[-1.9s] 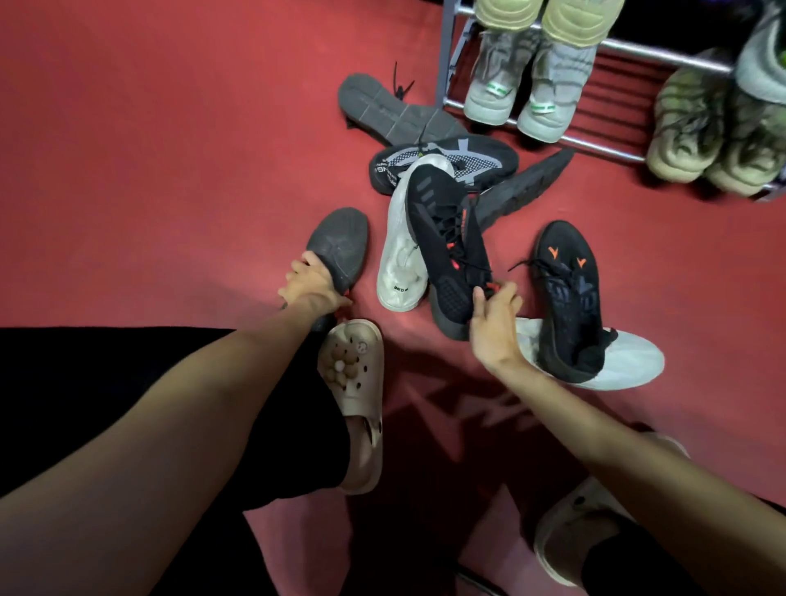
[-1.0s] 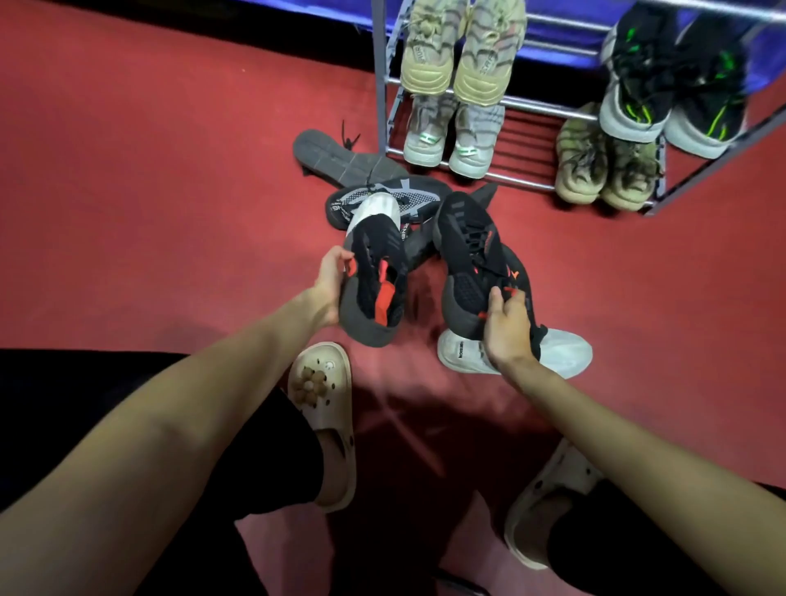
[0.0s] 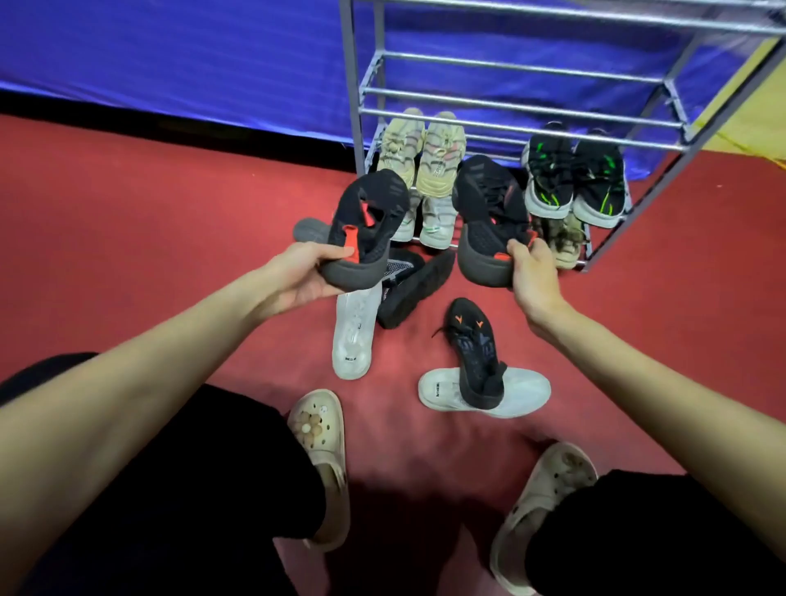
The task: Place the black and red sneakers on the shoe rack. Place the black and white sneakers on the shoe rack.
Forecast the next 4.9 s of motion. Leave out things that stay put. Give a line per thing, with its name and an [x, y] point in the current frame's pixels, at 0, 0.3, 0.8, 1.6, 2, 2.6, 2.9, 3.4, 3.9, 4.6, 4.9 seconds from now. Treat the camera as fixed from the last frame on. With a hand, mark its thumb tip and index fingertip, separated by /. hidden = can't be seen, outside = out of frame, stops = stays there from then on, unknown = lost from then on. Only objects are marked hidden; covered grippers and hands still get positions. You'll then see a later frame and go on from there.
black and red sneaker: [366, 227] [384, 169] [401, 83] [403, 75] [397, 84] stops
black and red sneaker: [490, 219] [494, 159] [478, 88] [455, 82] stops
black and white patterned sneaker: [400, 267] [400, 267] [400, 267] [400, 267] [400, 267] [400, 267] [400, 267] [400, 267] [400, 267] [371, 252] [391, 258]
black and white patterned sneaker: [415, 289] [415, 289] [415, 289] [415, 289] [415, 289] [415, 289] [416, 286] [435, 293] [449, 297] [432, 313] [448, 307]
white platform shoe: [356, 326] [356, 326] [356, 326] [356, 326] [356, 326] [356, 326] [357, 319] [364, 342] [383, 366] stops
left hand: [354, 254]/[364, 249] [374, 190]/[384, 191] [392, 96]/[398, 97] [396, 86]/[392, 90] [380, 124]/[370, 118] [362, 269]/[353, 259] [376, 331]/[334, 297] [379, 357]/[345, 313] [365, 298]/[342, 285] [357, 274]/[335, 285] [390, 270]/[391, 273]
right hand: [507, 237]/[504, 242] [514, 170]/[510, 188] [489, 98]/[482, 111] [462, 80]/[460, 110] [454, 134]/[462, 123] [417, 283]/[426, 276] [394, 281]/[419, 290] [419, 288]/[432, 300] [451, 314]/[449, 306] [432, 332]/[431, 331] [466, 313]/[458, 311]

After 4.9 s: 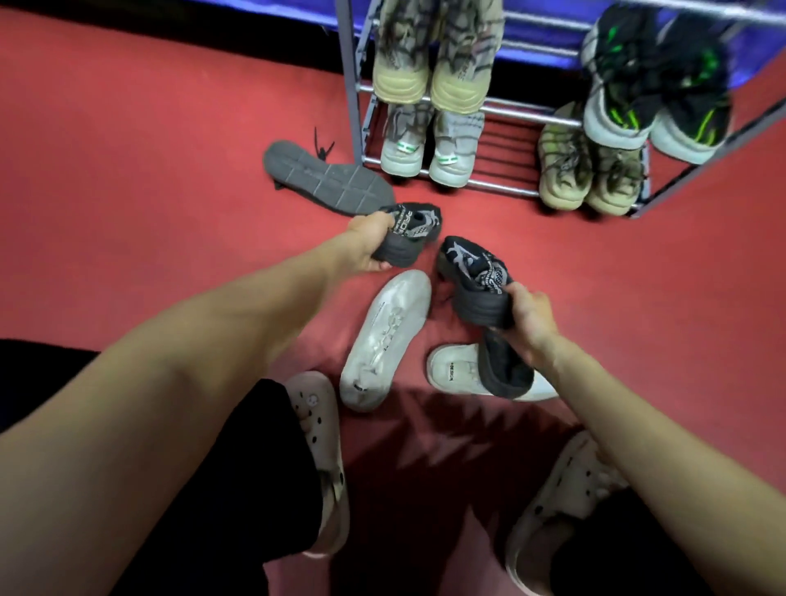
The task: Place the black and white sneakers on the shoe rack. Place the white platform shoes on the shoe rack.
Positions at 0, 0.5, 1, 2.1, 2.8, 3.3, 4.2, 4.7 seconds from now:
black and white patterned sneaker: [407, 232] [502, 190] outside outside outside stops
black and white patterned sneaker: [475, 281] [664, 233] outside outside outside stops
white platform shoe: [473, 371] [473, 371] [473, 371] [473, 371] [473, 371] [473, 371] [473, 371] [505, 371]
black sneaker with orange marks: [504, 360] [504, 360] [504, 360] [504, 360] [504, 360] [497, 322] [476, 257] [473, 268]
left hand: [395, 226]/[396, 229] [491, 200]/[499, 205] [677, 29]/[655, 45] outside [574, 107]/[600, 101] [412, 302]/[409, 287] [394, 366]/[363, 335] [398, 395]/[353, 346]
right hand: [497, 287]/[488, 286] [739, 250]/[724, 250] outside [772, 18]/outside [626, 184]/[647, 163] [498, 340]/[507, 309] [438, 295]/[483, 281] [453, 347]/[501, 396]

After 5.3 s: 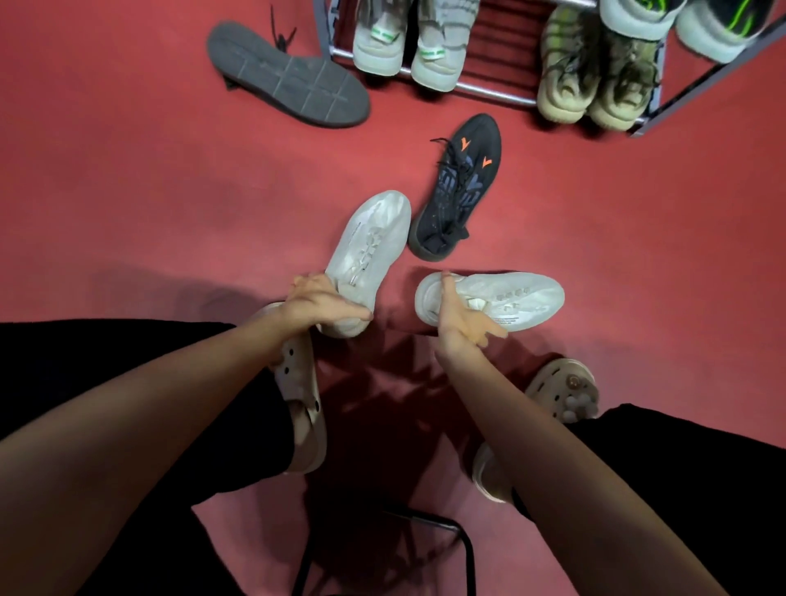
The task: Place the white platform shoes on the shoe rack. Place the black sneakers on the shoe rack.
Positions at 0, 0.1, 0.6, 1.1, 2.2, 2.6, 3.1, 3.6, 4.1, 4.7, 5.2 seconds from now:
white platform shoe: [365, 259] [362, 260] [387, 248] outside hidden outside hidden hidden hidden hidden hidden
white platform shoe: [490, 301] [494, 303] [518, 284] outside hidden outside outside stops
black sneaker with orange marks: [289, 75] [289, 75] [289, 75] [289, 75] [289, 75] [289, 75] [289, 75] [289, 75] [289, 75] [288, 80] [343, 125]
left hand: [374, 314]/[326, 288] [374, 305]/[333, 289] [414, 250]/[380, 252] outside unknown
right hand: [447, 271]/[495, 331] [457, 269]/[468, 315] [542, 269]/[536, 277] outside unknown

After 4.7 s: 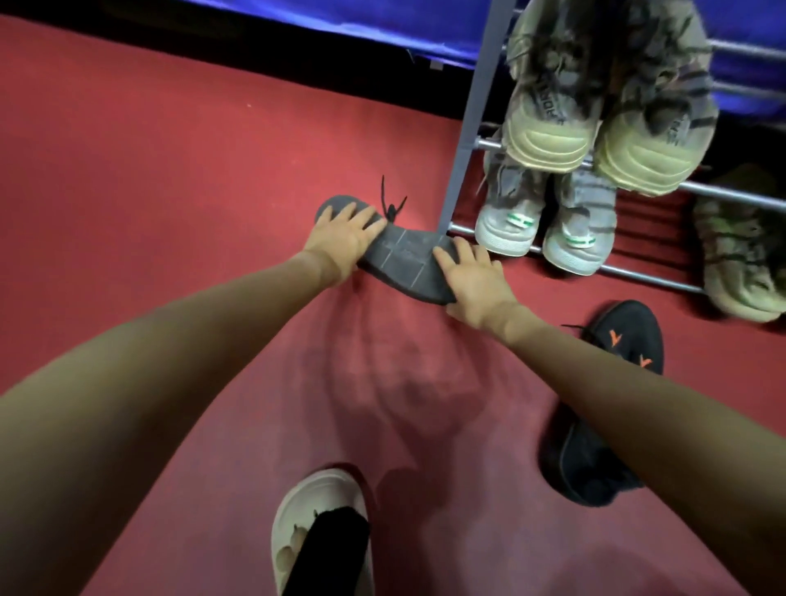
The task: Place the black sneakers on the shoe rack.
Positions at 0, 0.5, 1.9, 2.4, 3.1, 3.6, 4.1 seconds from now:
black sneaker with orange marks: [399, 254] [470, 321] [622, 482] hidden hidden hidden hidden
black sneaker with orange marks: [602, 403] [602, 403] outside hidden hidden hidden hidden
left hand: [351, 261]/[380, 213] [421, 322]/[398, 303] outside/[654, 546] unknown
right hand: [450, 310]/[441, 247] [558, 319]/[539, 304] outside unknown

